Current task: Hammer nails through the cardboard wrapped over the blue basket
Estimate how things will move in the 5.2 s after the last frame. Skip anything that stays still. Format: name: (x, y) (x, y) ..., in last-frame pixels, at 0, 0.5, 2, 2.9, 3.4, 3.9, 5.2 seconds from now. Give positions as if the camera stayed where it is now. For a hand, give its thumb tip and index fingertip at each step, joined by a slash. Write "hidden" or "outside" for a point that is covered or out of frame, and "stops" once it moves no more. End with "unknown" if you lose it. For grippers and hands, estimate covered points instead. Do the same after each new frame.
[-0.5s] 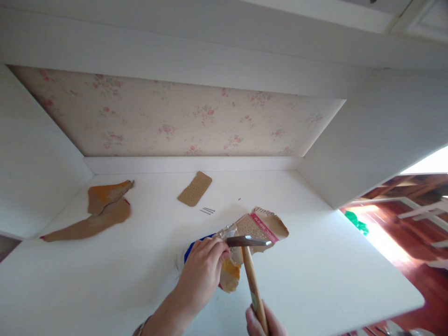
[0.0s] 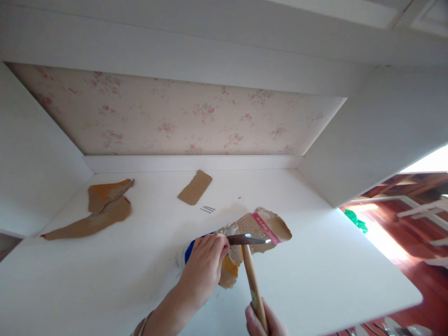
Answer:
wooden-handled hammer: hidden (305, 259) (322, 265) (327, 261) (325, 259) (295, 259) (278, 261)
perforated cardboard with red stripes: (244, 234) (245, 236) (255, 239) (258, 238) (259, 235) (238, 237) (229, 240)
left hand: (224, 247)/(228, 254) (224, 247)/(227, 254) (203, 249)/(206, 247) (195, 246)/(198, 245) (190, 244)/(194, 242) (171, 243)/(174, 241) (202, 252)/(206, 246)

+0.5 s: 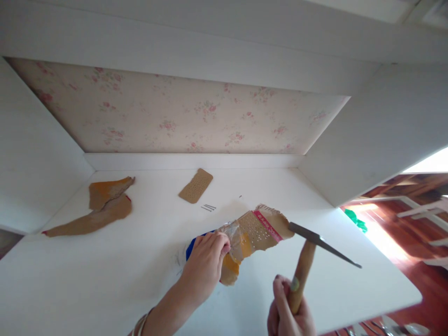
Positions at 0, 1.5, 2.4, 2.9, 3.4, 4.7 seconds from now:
wooden-handled hammer: (306, 259) (324, 265) (329, 261) (327, 259) (297, 259) (279, 260)
perforated cardboard with red stripes: (246, 235) (256, 238) (260, 237) (261, 234) (239, 236) (230, 239)
left hand: (225, 246)/(228, 252) (204, 247)/(207, 246) (196, 245)/(199, 243) (192, 242)/(195, 241) (172, 241)/(176, 240) (203, 250)/(207, 244)
right hand: (278, 272)/(275, 274) (281, 253)/(293, 265) (292, 253)/(304, 262) (295, 252)/(304, 258) (269, 253)/(277, 258) (262, 254)/(262, 259)

